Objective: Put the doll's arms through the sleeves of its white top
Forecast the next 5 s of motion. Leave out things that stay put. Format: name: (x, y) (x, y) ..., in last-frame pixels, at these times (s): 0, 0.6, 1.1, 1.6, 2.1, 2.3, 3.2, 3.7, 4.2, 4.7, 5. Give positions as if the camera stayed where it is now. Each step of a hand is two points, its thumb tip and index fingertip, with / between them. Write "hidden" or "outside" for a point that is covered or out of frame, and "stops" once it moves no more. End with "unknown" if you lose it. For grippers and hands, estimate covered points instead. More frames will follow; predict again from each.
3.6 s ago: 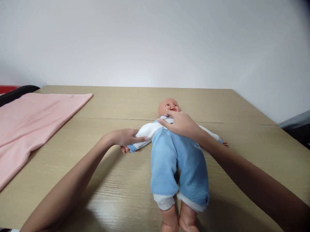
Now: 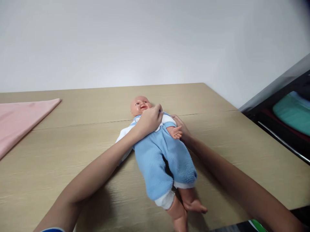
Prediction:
baby doll in white top and blue overalls: (154, 140) (155, 138) (154, 139) (153, 138) (153, 137) (150, 139) (152, 139) (155, 141) (155, 142) (148, 142) (148, 142)
left hand: (162, 112)/(162, 113) (159, 113)/(162, 112) (157, 114)/(161, 114) (155, 114)/(158, 115) (161, 110)/(159, 113) unknown

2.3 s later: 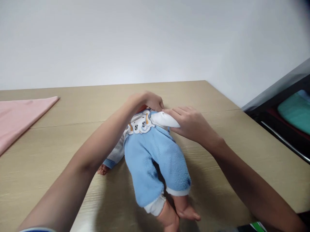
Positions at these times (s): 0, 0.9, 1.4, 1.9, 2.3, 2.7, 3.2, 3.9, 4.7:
baby doll in white top and blue overalls: (147, 140) (148, 140) (151, 141) (152, 142) (145, 142) (145, 142) (143, 143) (143, 143) (140, 145)
right hand: (168, 124)/(164, 113) (173, 124)/(170, 114) (181, 121)/(176, 112) (182, 127)/(180, 122) (179, 132)/(177, 126) (178, 133)/(176, 126) (182, 136)/(175, 127) (188, 141)/(182, 129) (175, 143)/(173, 132)

